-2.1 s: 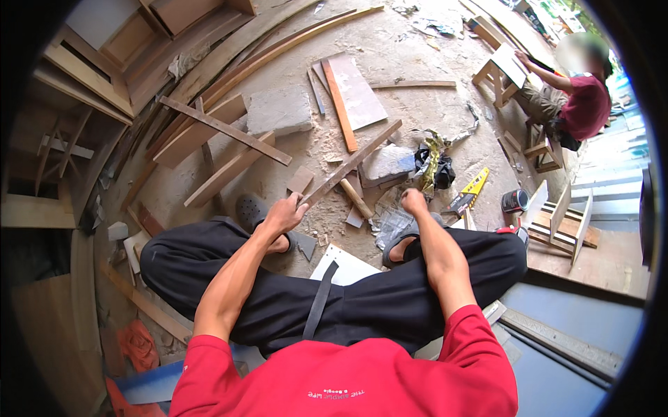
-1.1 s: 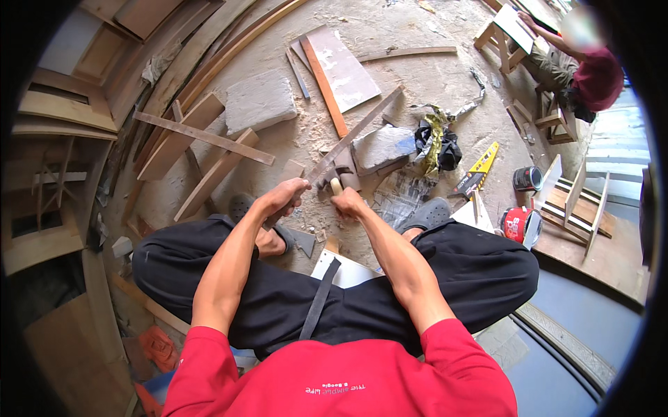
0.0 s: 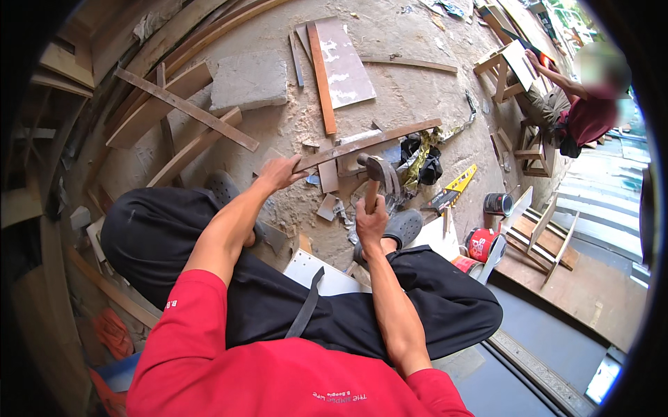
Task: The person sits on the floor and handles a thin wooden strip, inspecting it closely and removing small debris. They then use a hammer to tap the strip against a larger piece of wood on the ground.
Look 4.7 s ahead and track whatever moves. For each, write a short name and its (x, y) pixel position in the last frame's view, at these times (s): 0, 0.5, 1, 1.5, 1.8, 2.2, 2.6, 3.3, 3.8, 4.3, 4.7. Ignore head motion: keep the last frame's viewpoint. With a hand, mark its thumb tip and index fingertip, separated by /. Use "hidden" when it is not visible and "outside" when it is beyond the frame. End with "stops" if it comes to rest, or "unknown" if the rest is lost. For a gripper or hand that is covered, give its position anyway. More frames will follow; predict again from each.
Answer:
claw hammer with wooden handle: (373, 191) (350, 162) (350, 157) (353, 153) (352, 145) (353, 155) (346, 157) (363, 141) (357, 145) (346, 158) (346, 156)
left hand: (309, 174)/(295, 165) (300, 166)/(299, 161) (294, 164)/(297, 161) stops
right hand: (362, 200)/(370, 200) (349, 175)/(356, 175) (349, 173)/(355, 173) (349, 171)/(356, 167) (351, 165)/(357, 165) (350, 175)/(357, 172) (345, 174)/(351, 172) (354, 162)/(360, 161) (348, 167)/(353, 163) stops

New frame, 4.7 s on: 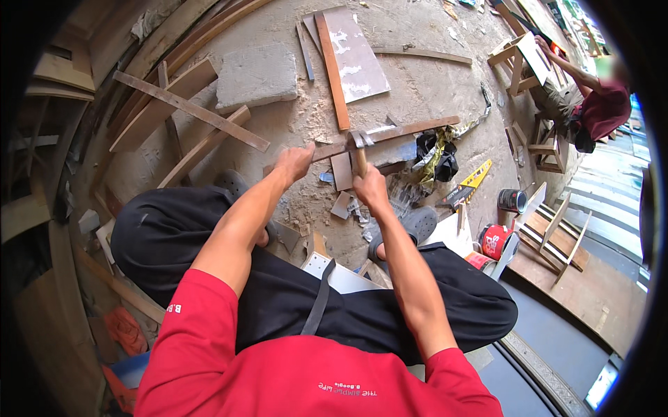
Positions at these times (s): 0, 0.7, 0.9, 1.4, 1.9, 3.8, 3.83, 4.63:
long thin dark wooden strip: (360, 141) (364, 147) (383, 162) (377, 189) (361, 185) (338, 185) stops
claw hammer with wooden handle: (361, 158) (434, 178) (446, 192) (450, 213) (395, 221) (359, 186) stops
left hand: (302, 161)/(306, 153) (327, 170)/(312, 166) (345, 180)/(332, 178) (339, 196)/(328, 186) (313, 185)/(324, 174) (305, 185)/(301, 169) (305, 186)/(301, 170) (307, 180)/(305, 164)
right hand: (359, 168)/(364, 164) (419, 181)/(421, 183) (433, 192)/(434, 196) (439, 208)/(438, 211) (390, 231)/(396, 232) (372, 205)/(374, 198) (372, 204)/(374, 199) (362, 201)/(364, 197)

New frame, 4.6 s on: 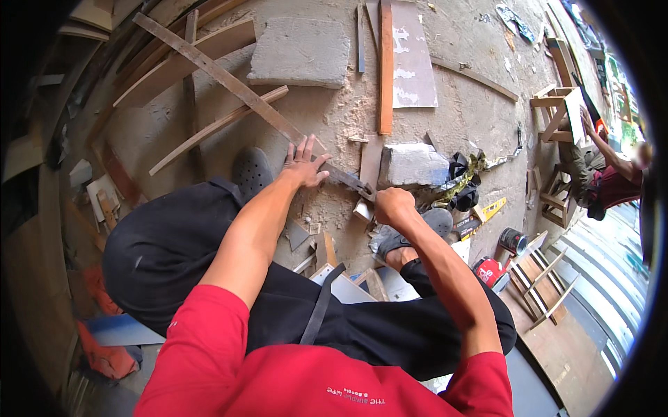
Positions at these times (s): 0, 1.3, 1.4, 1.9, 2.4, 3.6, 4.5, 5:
long thin dark wooden strip: (360, 188) (385, 201) stops
claw hammer with wooden handle: (377, 198) (361, 194) (356, 191) (351, 184) (376, 199) (377, 200) (417, 214) (437, 220)
left hand: (328, 174)/(328, 156) (328, 189)/(329, 160) (334, 192)/(333, 163) (349, 180)/(346, 165) (346, 117)/(365, 112) (395, 155)/(400, 122) (420, 168)/(421, 145) (377, 166)/(373, 176)
right hand: (383, 214)/(384, 209) (367, 207)/(369, 199) (367, 206)/(369, 198) (364, 201)/(367, 193) (386, 216)/(385, 193) (366, 194)/(372, 192) (403, 203)/(404, 208) (457, 210)/(453, 222)

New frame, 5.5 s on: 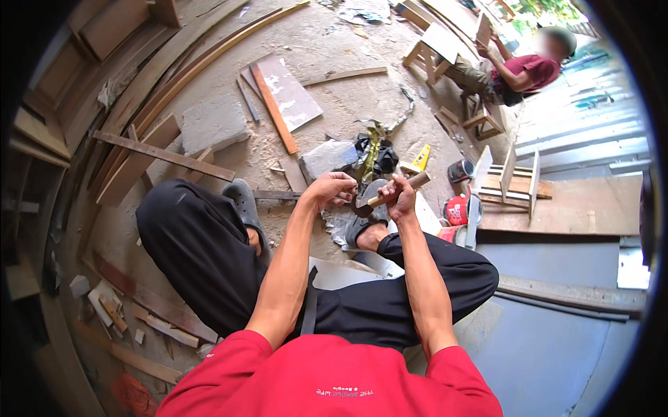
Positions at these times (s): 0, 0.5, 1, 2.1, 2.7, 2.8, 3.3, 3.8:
long thin dark wooden strip: (300, 196) (300, 196) (322, 199) (279, 124) (136, 243) (140, 248) (198, 246) (206, 214)
claw hammer with wooden handle: (388, 194) (395, 210) (389, 214) (411, 166) (340, 179) (345, 186) (371, 181) hidden
left hand: (355, 181)/(354, 185) (315, 187)/(315, 192) (277, 188)/(279, 198) (272, 109)/(270, 114) (85, 264)/(92, 255) (85, 270)/(93, 261) (123, 240)/(138, 237) (153, 204)/(169, 204)
right hand: (395, 174)/(397, 186) (408, 191)/(408, 201) (393, 196)/(397, 206) (401, 166)/(414, 163) (339, 198)/(345, 183) (338, 202)/(344, 189) (363, 176)/(373, 178) (241, 225)/(237, 187)

